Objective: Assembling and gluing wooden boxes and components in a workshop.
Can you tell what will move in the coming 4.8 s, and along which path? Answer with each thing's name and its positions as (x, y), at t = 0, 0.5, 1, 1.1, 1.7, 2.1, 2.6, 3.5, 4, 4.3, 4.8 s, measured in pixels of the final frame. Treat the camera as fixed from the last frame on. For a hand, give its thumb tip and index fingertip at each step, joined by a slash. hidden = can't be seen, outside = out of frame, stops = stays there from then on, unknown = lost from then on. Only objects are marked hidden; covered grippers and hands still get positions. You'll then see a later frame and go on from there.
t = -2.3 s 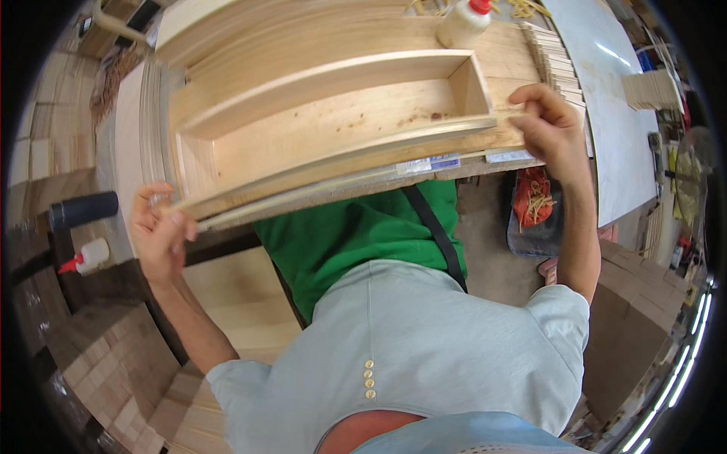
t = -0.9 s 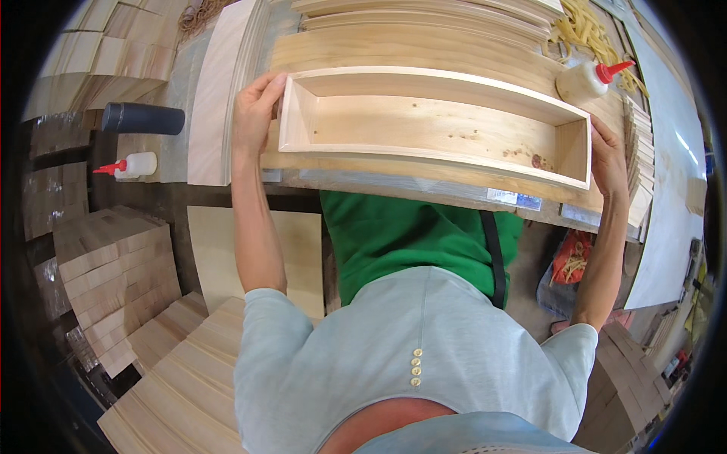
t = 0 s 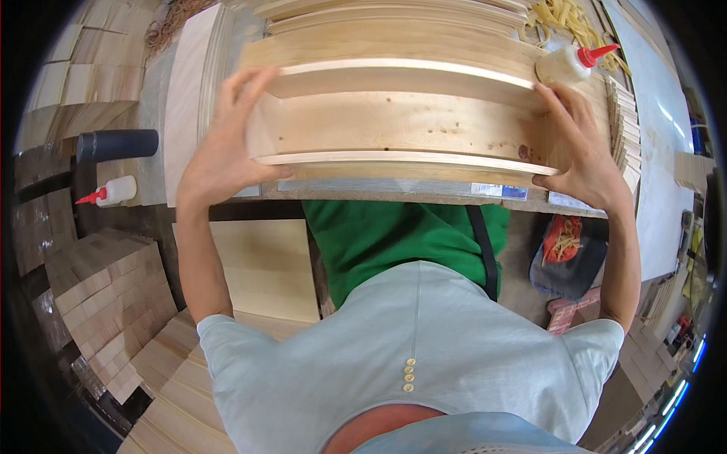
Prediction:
long open wooden box: (407, 118) (418, 124) (413, 125) (409, 123) (408, 114) (408, 119) (410, 125) (407, 112) (427, 114) (462, 123) (456, 109)
left hand: (277, 176)/(277, 68) (296, 181)/(289, 77) (286, 173)/(253, 83) (283, 171)/(249, 91) (307, 161)/(371, 118) (257, 174)/(311, 117) (269, 183)/(321, 146) (260, 138)/(269, 115) (258, 146)/(228, 97) (336, 166)/(333, 64) (351, 156)/(348, 70)
right hand: (549, 173)/(541, 85) (538, 185)/(539, 93) (539, 199)/(552, 94) (520, 195)/(522, 88) (515, 165)/(493, 63) (526, 166)/(496, 66) (514, 175)/(492, 71) (418, 49)/(415, 28) (613, 103)/(600, 86) (576, 110)/(563, 100) (583, 105)/(576, 87)

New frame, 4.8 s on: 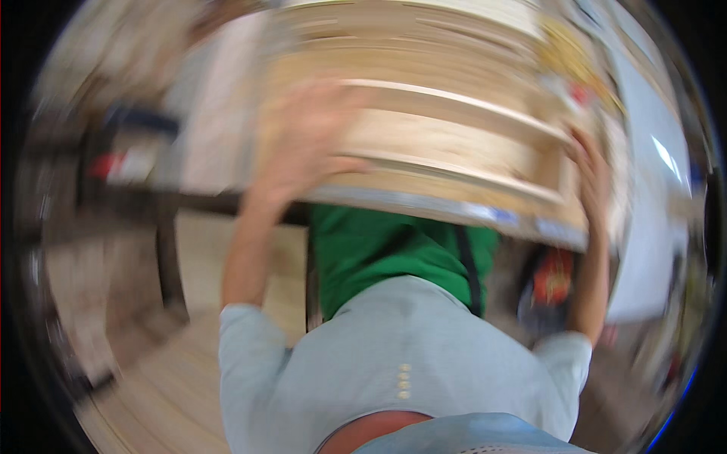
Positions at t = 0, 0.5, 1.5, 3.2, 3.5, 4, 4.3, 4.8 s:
long open wooden box: (454, 138) (431, 117) (253, 292) hidden hidden hidden hidden hidden
stack of short wooden pieces: hidden hidden hidden (598, 177) (580, 171) (574, 179) (585, 175) (585, 175)
left hand: (359, 168)/(367, 92) (385, 247)/(377, 226) (250, 302)/(235, 310) (610, 154)/(601, 123) (597, 144)/(593, 115) (608, 166)/(613, 144) (468, 42)/(489, 10) (384, 12)/outside
right hand: (570, 141)/(566, 126) (540, 114)/(527, 102) (342, 269)/(328, 257) (602, 202)/(619, 198) (584, 196)/(604, 192) (580, 201)/(598, 193) (590, 203)/(603, 188) (516, 168)/(528, 146)

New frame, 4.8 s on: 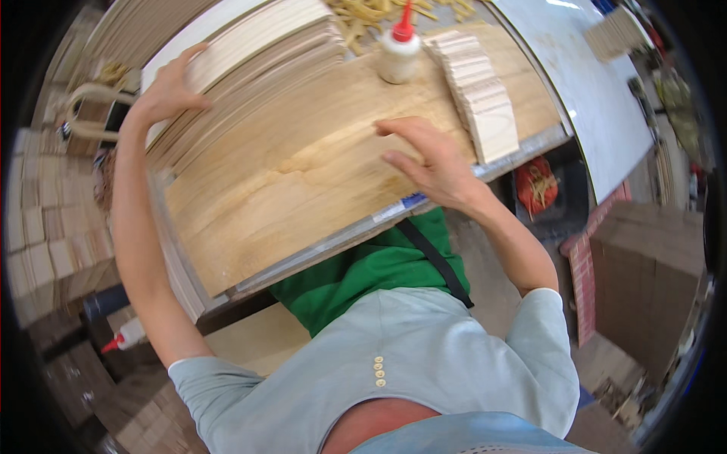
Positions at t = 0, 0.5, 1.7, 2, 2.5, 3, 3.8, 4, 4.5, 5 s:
glue bottle with red nozzle: (400, 53) (400, 53) (400, 53) (400, 53) (400, 53) (400, 51) (305, 127) (243, 134) (201, 147) (198, 152)
long pinkish wooden board: hidden (245, 68) (296, 164) (299, 161) (301, 155) stops
long pale yellow wooden board: (256, 34) (246, 58) (325, 207) (330, 210) (323, 205) stops
left hand: (206, 100)/(207, 43) (201, 126)/(193, 63) (315, 256)/(306, 211) (277, 271)/(231, 223) (272, 270)/(223, 227) (291, 243)/(246, 210) (323, 242)/(279, 191) (307, 258)/(275, 204) stops
right hand: (391, 151)/(389, 121) (401, 159)/(394, 130) (425, 202)/(413, 162) (426, 196)/(412, 134) (407, 115)/(431, 65) (378, 75)/(395, 45) (323, 126)/(312, 102) (251, 131)/(250, 104) (202, 149)/(203, 118) (197, 156)/(204, 120)

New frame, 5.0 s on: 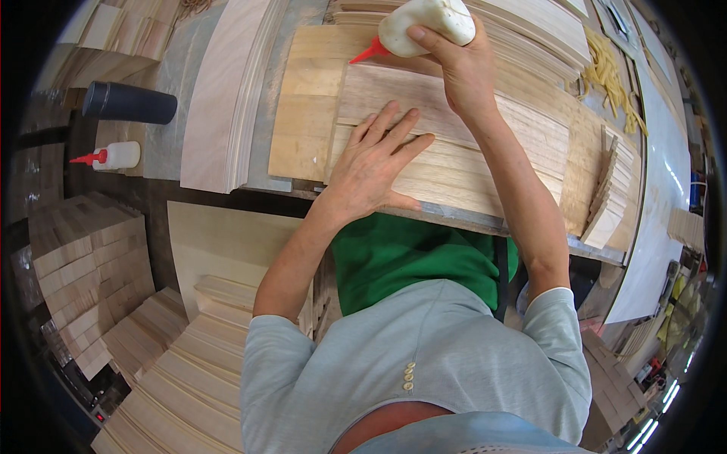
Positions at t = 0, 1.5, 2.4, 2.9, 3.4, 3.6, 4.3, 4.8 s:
glue bottle with red nozzle: (420, 25) (613, 128) (459, 94) (412, 90) (483, 108) (527, 131) (613, 186) (623, 186)
left hand: (413, 209)/(430, 136) (399, 202)/(422, 134) (348, 176)/(339, 90) unknown
right hand: (415, 26)/(439, 7) (611, 128)/(625, 116) (463, 96)/(474, 70) (404, 92)/(434, 61) (489, 112)/(502, 83) (520, 130)/(534, 105) (611, 193)/(614, 180) (629, 192)/(631, 178)

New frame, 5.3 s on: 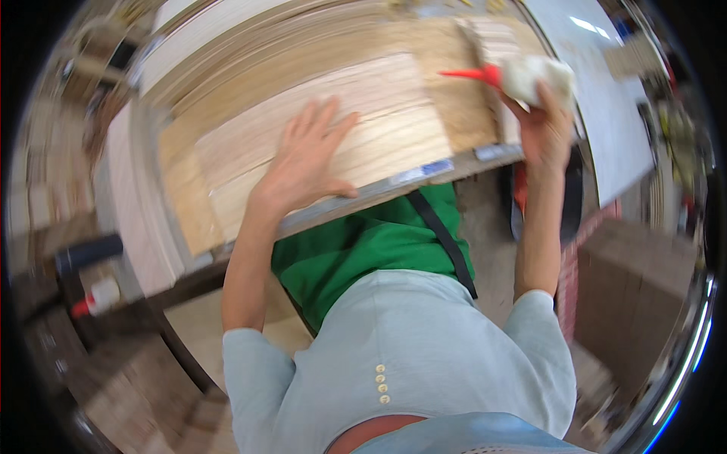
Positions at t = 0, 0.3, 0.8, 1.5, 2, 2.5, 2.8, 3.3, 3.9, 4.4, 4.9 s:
glue bottle with red nozzle: (529, 79) (513, 62) (490, 46) (504, 71) (517, 104) (531, 148) (536, 155) (267, 75) (202, 164) (196, 125) (189, 96)
right hand: (542, 86)/(543, 67) (519, 58)/(526, 48) (495, 39)/(507, 36) (510, 68)/(520, 61) (525, 103)/(534, 94) (541, 151)/(549, 138) (547, 157)/(554, 142) (258, 86)/(250, 45) (202, 175)/(181, 140) (195, 132)/(178, 109) (182, 100)/(175, 82)

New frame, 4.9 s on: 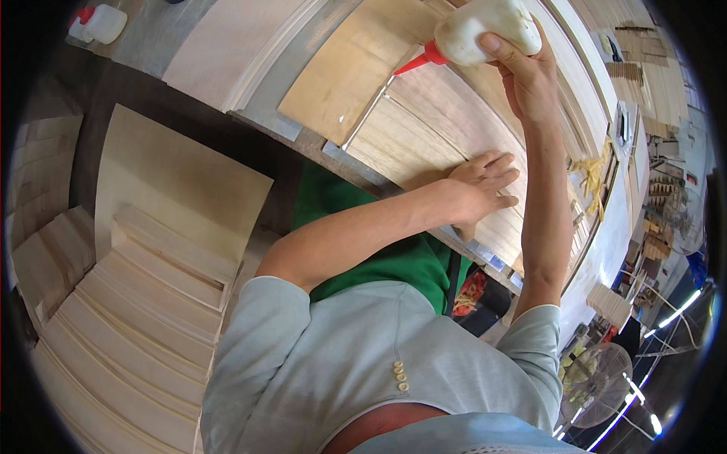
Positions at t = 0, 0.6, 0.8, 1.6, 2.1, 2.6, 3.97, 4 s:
glue bottle with red nozzle: (482, 32) (503, 22) (561, 60) (563, 201) (584, 225) stops
thin plywood sheet: (225, 45) (225, 45) (225, 45) (225, 45) outside (512, 190) (513, 197) (514, 196)
left hand: (464, 230)/(514, 199) (460, 231)/(512, 199) (460, 234)/(513, 206) (357, 15)/outside (246, 10)/outside (434, 139)/(449, 116) (485, 167)/(501, 160) (486, 167)/(501, 159)
right hand: (492, 36)/(492, 10) (508, 21)/(523, 0) (580, 67)/(578, 47) (566, 211)/(571, 195) (563, 216)/(581, 193) (540, 234)/(546, 227) (543, 271)/(564, 269) (539, 276)/(559, 280)

